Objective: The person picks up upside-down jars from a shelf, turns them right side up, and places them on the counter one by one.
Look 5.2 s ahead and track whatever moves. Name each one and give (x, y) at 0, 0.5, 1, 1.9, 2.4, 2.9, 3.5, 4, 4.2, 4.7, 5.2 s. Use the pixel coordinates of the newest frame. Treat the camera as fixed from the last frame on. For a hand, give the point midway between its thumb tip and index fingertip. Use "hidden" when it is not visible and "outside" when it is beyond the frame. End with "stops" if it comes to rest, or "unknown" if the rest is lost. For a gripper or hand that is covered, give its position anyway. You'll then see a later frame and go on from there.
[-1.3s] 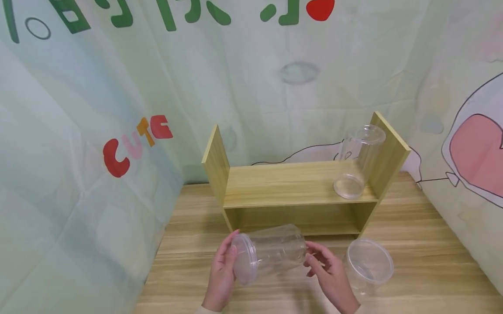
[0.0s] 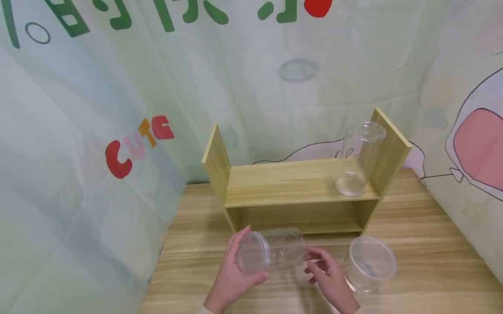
medium clear plastic jar with lid: (271, 251) (272, 253) (275, 259) (275, 265) (277, 267) (278, 271) (281, 273) (283, 274) (283, 274) (286, 272) (288, 271)
left hand: (249, 248) (253, 248) (257, 249) (262, 253) (266, 255) (271, 259) (277, 262) (280, 264) (282, 263) (285, 261) (289, 260)
right hand: (296, 254) (295, 257) (298, 253) (333, 204) (359, 178) (368, 166) (391, 148) (394, 140) (392, 142) stops

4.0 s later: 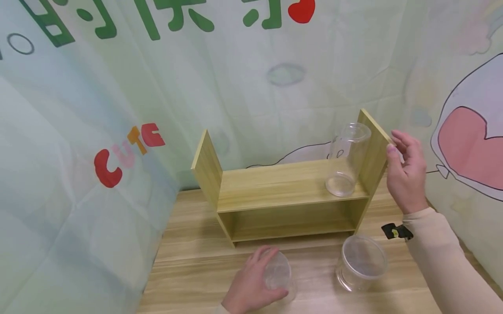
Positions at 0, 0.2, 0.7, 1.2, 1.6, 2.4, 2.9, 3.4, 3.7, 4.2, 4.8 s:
left hand: (274, 267) (275, 266) (278, 263) (282, 262) (280, 257) (266, 218) (279, 197) (298, 179) (311, 169) (327, 150) (344, 139)

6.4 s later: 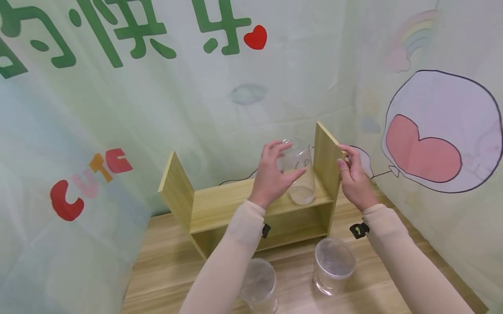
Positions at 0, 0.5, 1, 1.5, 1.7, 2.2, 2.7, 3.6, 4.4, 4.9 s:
tall narrow clear plastic jar: (297, 171) (285, 179) (275, 187) (265, 195) (263, 197) (253, 202) (247, 207) (238, 218) (229, 225) (222, 227)
left hand: (288, 156) (270, 162) (253, 173) (237, 185) (233, 189) (220, 195) (214, 201) (201, 212) (193, 221) (186, 223)
right hand: (327, 152) (328, 153) (328, 154) (327, 153) (327, 153) (325, 151) (326, 150) (327, 149) (326, 158) (287, 195)

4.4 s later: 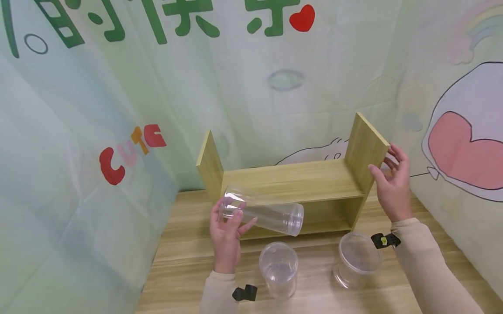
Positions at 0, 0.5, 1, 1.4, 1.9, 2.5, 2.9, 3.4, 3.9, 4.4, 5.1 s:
tall narrow clear plastic jar: (262, 212) (255, 213) (252, 214) (249, 215) (246, 217) (243, 217) (243, 219) (244, 222) (244, 227) (241, 235) (241, 248)
left hand: (227, 204) (220, 205) (215, 207) (211, 210) (209, 211) (203, 212) (192, 212) (185, 199) (186, 178) (191, 166) (200, 165)
right hand: (369, 155) (326, 189) (284, 210) (276, 214) (271, 213) (269, 212) (269, 212) (269, 214) (265, 218) (255, 225) (241, 241)

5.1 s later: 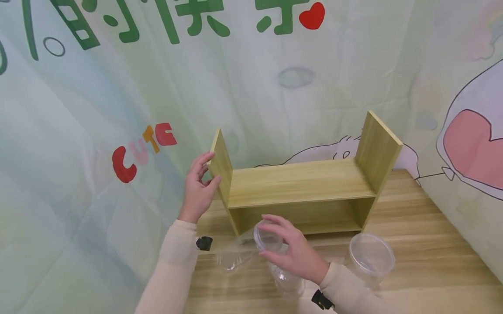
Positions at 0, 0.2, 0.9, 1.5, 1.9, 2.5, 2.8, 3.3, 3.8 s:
tall narrow clear plastic jar: (251, 247) (250, 251) (245, 270) (243, 274) (243, 275) (247, 274) stops
right hand: (250, 239) (245, 245) (224, 273) (222, 281) (222, 284) (227, 281) stops

